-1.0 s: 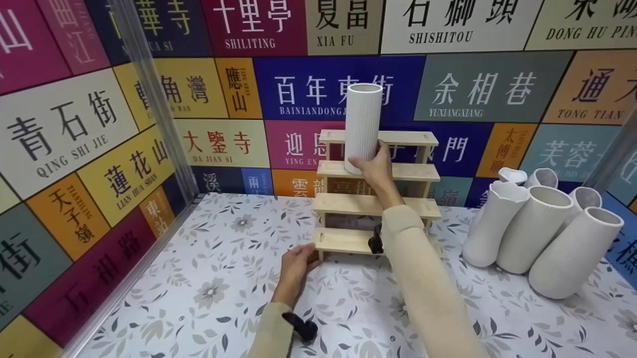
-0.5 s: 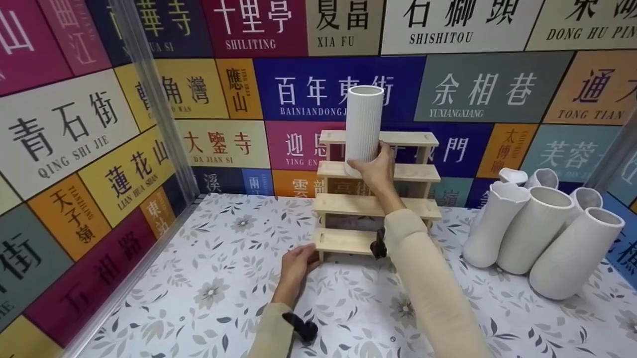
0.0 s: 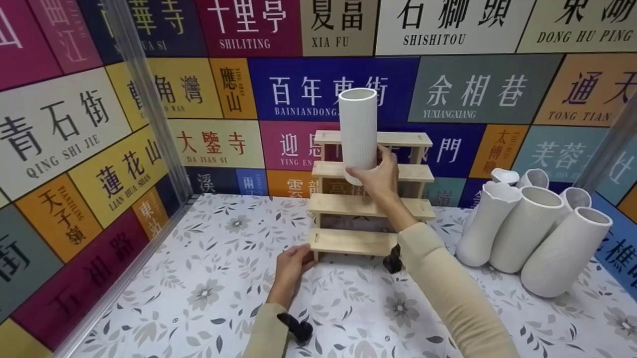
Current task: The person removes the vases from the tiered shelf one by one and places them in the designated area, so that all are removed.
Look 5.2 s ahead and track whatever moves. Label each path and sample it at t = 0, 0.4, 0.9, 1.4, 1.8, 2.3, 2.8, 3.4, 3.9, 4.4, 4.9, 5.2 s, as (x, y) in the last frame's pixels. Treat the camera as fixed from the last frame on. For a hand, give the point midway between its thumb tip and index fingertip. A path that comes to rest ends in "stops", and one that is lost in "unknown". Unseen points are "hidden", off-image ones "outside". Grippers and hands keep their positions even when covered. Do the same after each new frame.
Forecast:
white ribbed cylindrical vase: (358, 135) (366, 151) (399, 171) (438, 191) (477, 208) (512, 224) (524, 236) (524, 251) (517, 256) (528, 261) (524, 255) (523, 253)
right hand: (368, 152) (374, 168) (403, 190) (440, 211) (475, 227) (510, 241) (521, 251) (526, 267) (523, 272) (534, 272) (531, 266) (527, 263)

